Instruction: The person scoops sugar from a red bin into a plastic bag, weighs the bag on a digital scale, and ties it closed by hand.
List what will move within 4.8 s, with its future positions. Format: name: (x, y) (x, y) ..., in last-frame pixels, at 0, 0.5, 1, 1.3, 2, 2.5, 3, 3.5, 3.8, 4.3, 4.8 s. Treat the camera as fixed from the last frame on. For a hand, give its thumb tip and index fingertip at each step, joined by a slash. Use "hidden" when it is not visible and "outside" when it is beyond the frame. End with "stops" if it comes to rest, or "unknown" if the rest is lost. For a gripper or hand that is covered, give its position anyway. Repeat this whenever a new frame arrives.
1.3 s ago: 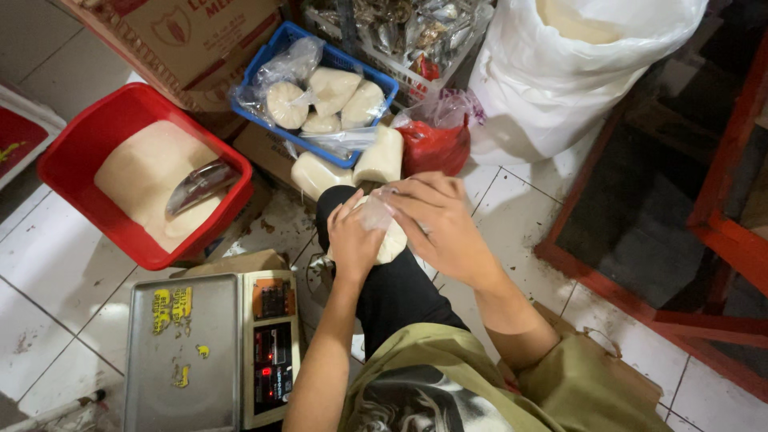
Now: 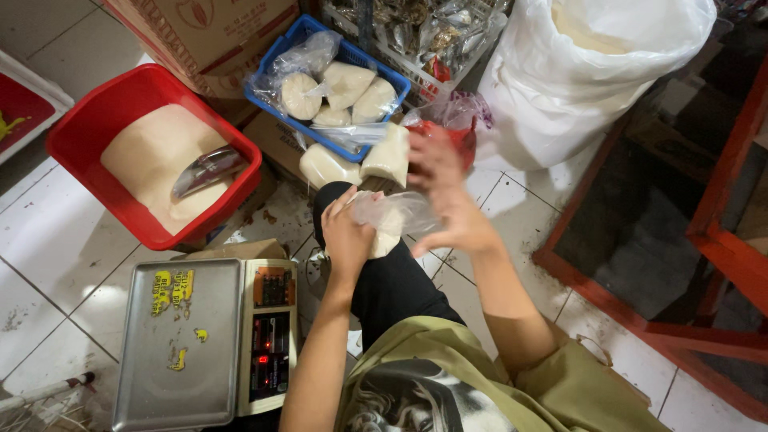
clear plastic bag of sugar: (383, 230) (375, 230) (355, 238) (358, 237) (358, 242) (346, 233) (320, 221) (305, 231) (306, 248) (335, 261) (353, 252)
left hand: (367, 214)/(375, 195) (367, 218)/(366, 202) (362, 227)/(340, 196) (359, 224)/(343, 204) (353, 235)/(347, 223) (333, 218)/(332, 209) (295, 190)/(299, 190) (266, 212)/(278, 209) (268, 235)/(280, 230) (312, 240)/(313, 235) (333, 235)/(328, 229)
right hand: (413, 250)/(426, 149) (402, 211)/(370, 128) (337, 178)/(334, 201) (348, 164)/(337, 193) (371, 158)/(365, 174) (358, 163)/(343, 163) (330, 186)/(315, 188) (356, 179)/(329, 192) (338, 241)/(322, 214) (336, 261)/(328, 221) (352, 246)/(349, 222)

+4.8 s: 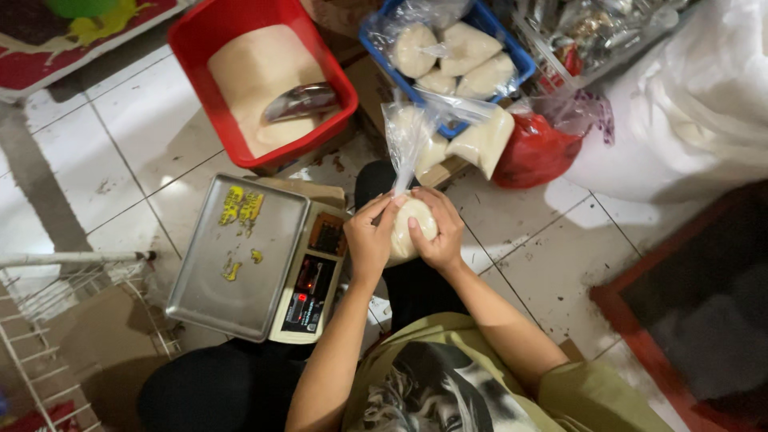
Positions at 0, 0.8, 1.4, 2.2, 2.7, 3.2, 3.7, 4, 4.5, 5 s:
clear plastic bag of sugar: (410, 226) (437, 236) (437, 245) (374, 233) (253, 249) (266, 237) (342, 194) (421, 129) (456, 75) (458, 74)
left hand: (398, 201)/(394, 194) (440, 225)/(443, 214) (451, 234)/(449, 223) (370, 230)/(369, 220) (229, 245)/(228, 237) (245, 237)/(227, 223) (367, 224)/(317, 166) (429, 169)/(393, 101) (445, 97)/(429, 65) (444, 107)/(421, 72)
right hand: (412, 219)/(418, 195) (450, 222)/(443, 196) (455, 241)/(448, 216) (376, 235)/(369, 220) (260, 234)/(248, 231) (263, 212)/(249, 210) (353, 152)/(345, 154) (451, 59)/(426, 85) (481, 21)/(462, 43) (477, 14)/(468, 24)

